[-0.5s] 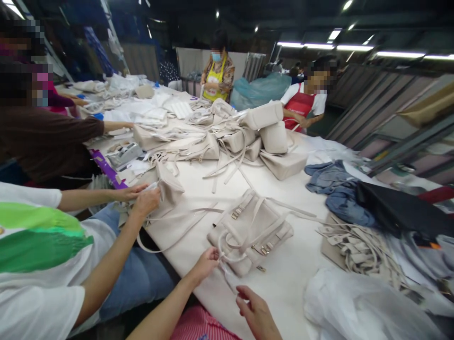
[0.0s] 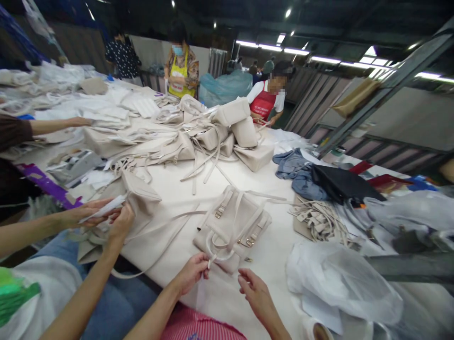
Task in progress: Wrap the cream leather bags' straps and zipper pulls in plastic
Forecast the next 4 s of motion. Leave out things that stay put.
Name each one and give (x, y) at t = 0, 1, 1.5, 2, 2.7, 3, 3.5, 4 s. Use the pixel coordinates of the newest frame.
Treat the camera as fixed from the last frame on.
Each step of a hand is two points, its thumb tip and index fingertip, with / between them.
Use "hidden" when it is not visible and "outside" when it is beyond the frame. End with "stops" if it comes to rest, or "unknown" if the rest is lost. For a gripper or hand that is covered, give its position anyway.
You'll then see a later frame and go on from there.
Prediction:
cream leather backpack with gold zipper: (231, 230) (230, 235) (239, 235) (273, 241) (259, 260) (267, 255) (255, 255) (256, 253)
left hand: (210, 265)/(210, 264) (207, 238)/(209, 244) (283, 206)/(285, 211) (286, 214)/(280, 217) (253, 233)/(252, 236) (263, 234)/(259, 229) (247, 243)/(236, 252) (250, 240)/(241, 246)
right hand: (240, 276)/(236, 274) (224, 253)/(225, 244) (247, 243)/(243, 247) (277, 240)/(279, 232) (291, 232)/(286, 220) (293, 238)/(285, 225) (289, 231)/(284, 220) (324, 271)/(322, 274)

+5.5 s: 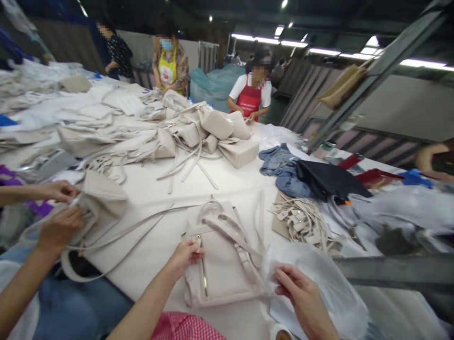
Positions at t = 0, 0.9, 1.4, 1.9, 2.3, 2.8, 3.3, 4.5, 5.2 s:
small piece of clear plastic wrap: (272, 274) (198, 253) (197, 257) (198, 260) (197, 266) (197, 265) (194, 265) (197, 266) (198, 268)
left hand: (203, 246)/(198, 247) (197, 257)/(195, 257) (198, 258)/(194, 258) (198, 262)/(198, 259) (201, 265)/(196, 266) (196, 265)/(196, 271) (195, 257)/(195, 265) (197, 260)/(196, 260) (201, 261)/(197, 263)
right hand: (275, 271)/(272, 270) (199, 251)/(203, 258) (198, 251)/(200, 257) unknown

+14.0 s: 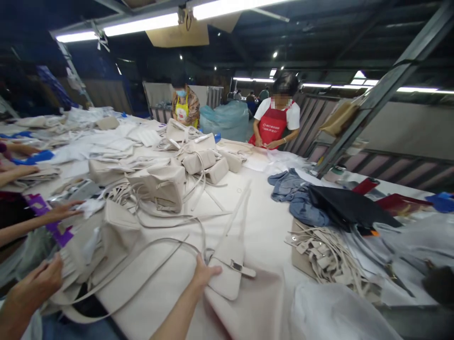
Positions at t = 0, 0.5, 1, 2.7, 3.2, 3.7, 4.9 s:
cream leather backpack with flap clasp: (240, 293) (239, 291) (243, 303) hidden (246, 255) (237, 283) (237, 280)
cream leather tag with thin strap: hidden hidden hidden hidden (295, 237) (245, 268) (241, 275)
left hand: (219, 264)/(205, 251) (223, 226)/(220, 233) (245, 237)/(237, 243) unknown

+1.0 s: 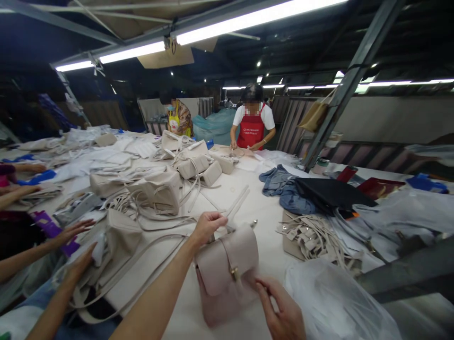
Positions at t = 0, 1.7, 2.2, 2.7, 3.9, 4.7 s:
cream leather backpack with flap clasp: (227, 272) hidden (229, 235) (221, 257) (222, 255) (225, 252)
cream leather tag with thin strap: hidden hidden (273, 220) (230, 247) (225, 251) (230, 257)
right hand: (255, 289)/(250, 279) (287, 224)/(283, 225) (271, 227)/(266, 224) (232, 250)/(230, 246) (220, 266)/(220, 256) (231, 254)/(235, 245)

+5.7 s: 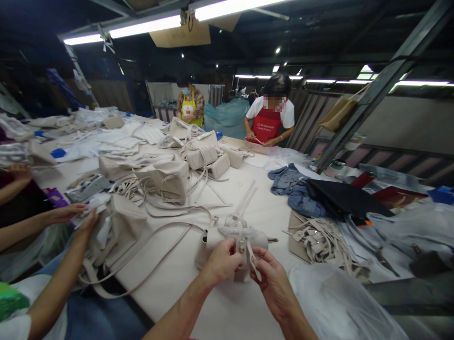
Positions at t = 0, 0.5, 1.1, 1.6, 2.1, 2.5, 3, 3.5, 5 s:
cream leather tag with thin strap: (245, 253) (244, 256) (245, 251) (247, 255) (247, 257) (245, 260) (245, 261) (245, 265) (237, 298)
left hand: (242, 259)/(244, 255) (242, 263)/(237, 259) (240, 261)/(237, 261) (247, 274)/(241, 263) (246, 272)/(240, 263) (242, 272)/(239, 268) (244, 273)/(239, 273) (245, 268)/(236, 268) (246, 252)/(246, 262)
right hand: (253, 258)/(252, 249) (244, 258)/(250, 248) (248, 264)/(250, 252) (247, 262)/(254, 256) (248, 265)/(243, 262) (243, 268)/(248, 263) (241, 272)/(245, 262) (249, 273)/(248, 266) (236, 315)/(230, 309)

